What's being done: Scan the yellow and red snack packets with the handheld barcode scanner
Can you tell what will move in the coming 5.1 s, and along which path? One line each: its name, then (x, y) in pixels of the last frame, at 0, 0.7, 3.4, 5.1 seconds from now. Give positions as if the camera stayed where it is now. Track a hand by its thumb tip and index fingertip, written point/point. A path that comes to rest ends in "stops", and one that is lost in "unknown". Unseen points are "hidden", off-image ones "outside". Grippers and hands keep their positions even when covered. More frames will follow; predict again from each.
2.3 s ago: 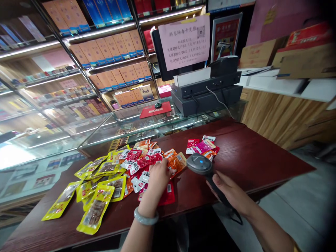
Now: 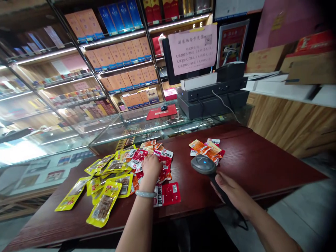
gray handheld barcode scanner: (206, 168) (205, 169) (197, 177) (200, 172)
red and white snack packet: (161, 162) (185, 148) (197, 147) (197, 147)
magenta snack packet: (158, 197) (158, 197) (169, 195) (183, 152)
orange snack packet: hidden hidden (165, 166) (179, 167)
left hand: (164, 160)/(158, 160) (180, 149)/(177, 148) (174, 188)/(169, 183) (177, 175)/(170, 167)
right hand: (215, 174)/(209, 179) (214, 176)/(206, 178) (206, 185)/(199, 182) (208, 178)/(200, 180)

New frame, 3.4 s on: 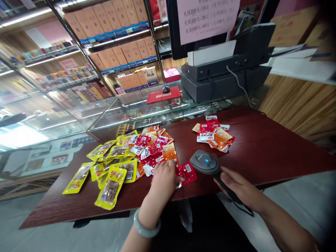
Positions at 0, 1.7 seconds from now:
magenta snack packet: (176, 182) (189, 138)
orange snack packet: (170, 153) (185, 153)
left hand: (181, 175)/(174, 169) (182, 162)/(175, 154)
right hand: (219, 173)/(208, 170) (222, 167)/(210, 168)

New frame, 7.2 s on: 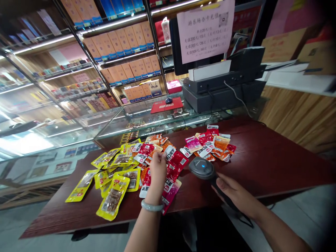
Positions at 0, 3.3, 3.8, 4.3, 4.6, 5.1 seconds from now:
gray handheld barcode scanner: (205, 172) (201, 165) (202, 164) (203, 162) (204, 160) (192, 152)
orange snack packet: hidden (173, 159) (178, 157) (181, 150) (201, 143) (201, 143)
left hand: (165, 153)/(163, 158) (176, 161)/(164, 159) (178, 164)/(170, 160) (182, 159)/(175, 152) (180, 140)/(175, 132) (175, 153)/(178, 147)
right hand: (215, 178)/(206, 172) (210, 170)/(202, 168) unknown

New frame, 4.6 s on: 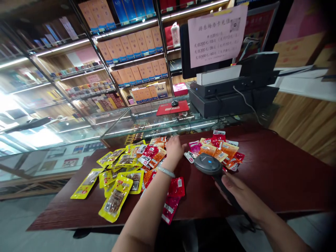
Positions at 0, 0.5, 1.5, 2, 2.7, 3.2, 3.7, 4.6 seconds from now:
gray handheld barcode scanner: (211, 168) (197, 159) (201, 155) (209, 151) (208, 153) (208, 155) (204, 154) (205, 174)
orange snack packet: hidden (172, 146) (182, 153) (191, 143) (191, 143) (191, 143) hidden hidden
orange snack packet: hidden hidden hidden hidden (182, 143) (183, 145) (184, 146) (183, 163)
red snack packet: (177, 187) (177, 187) (177, 187) (177, 187) (177, 187) (177, 187) (177, 187) (174, 176)
left hand: (185, 144)/(180, 136) (180, 157)/(183, 151) (182, 160)/(174, 157) (189, 141)/(182, 136) (185, 148)/(171, 134) unknown
right hand: (221, 175)/(212, 179) (205, 160)/(207, 171) (208, 156)/(208, 167) (218, 154)/(220, 165) (216, 156)/(219, 167) (217, 158)/(218, 169) (213, 157)/(214, 170) (215, 181)/(209, 186)

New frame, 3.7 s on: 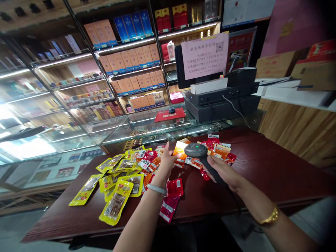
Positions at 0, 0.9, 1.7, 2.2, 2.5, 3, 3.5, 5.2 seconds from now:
gray handheld barcode scanner: (198, 153) (201, 172) (201, 171) (196, 180) (197, 183) (201, 178) (184, 186) (183, 175)
orange snack packet: (181, 149) (178, 164) stops
red snack packet: (175, 188) (172, 177) (191, 156) (192, 159) (192, 159) hidden hidden hidden
magenta snack packet: (168, 208) (168, 208) (168, 208) (174, 193) (174, 179) (186, 158) (190, 159) (190, 159)
red snack packet: hidden hidden hidden (154, 187) (154, 187) (154, 187) (160, 190) (192, 160)
left hand: (180, 154)/(168, 143) (173, 182)/(165, 177) (183, 166)/(180, 154) (177, 202)/(166, 196) (177, 190)/(168, 184) (187, 171)/(185, 159) (161, 199)/(149, 191) (151, 166)/(142, 163)
right hand: (206, 155)/(208, 168) (209, 177)/(205, 184) (209, 177)/(203, 181) (206, 187)/(198, 188) (207, 188)/(198, 186) (210, 182)/(201, 181) (191, 190)/(185, 189) (190, 178)/(184, 182)

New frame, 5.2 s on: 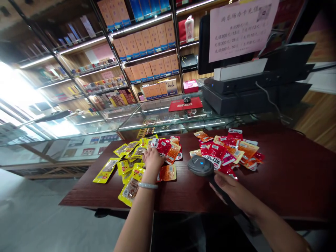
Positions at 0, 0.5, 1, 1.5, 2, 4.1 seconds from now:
gray handheld barcode scanner: (203, 169) (204, 166) (213, 165) (222, 164) (212, 167) (209, 176)
red snack packet: (163, 146) (178, 153) (197, 153) (243, 156) stops
orange snack packet: (173, 152) (173, 152) (173, 152) (174, 150) (179, 147) (230, 153)
left hand: (165, 155)/(156, 151) (177, 159)/(171, 157) (194, 159)/(192, 156) (190, 152)/(187, 145) (182, 156)/(174, 149) unknown
right hand: (213, 174)/(203, 176) (215, 173)/(204, 173) (225, 172)/(213, 174) (231, 172)/(221, 176) (222, 173)/(213, 177) (220, 183)/(207, 179)

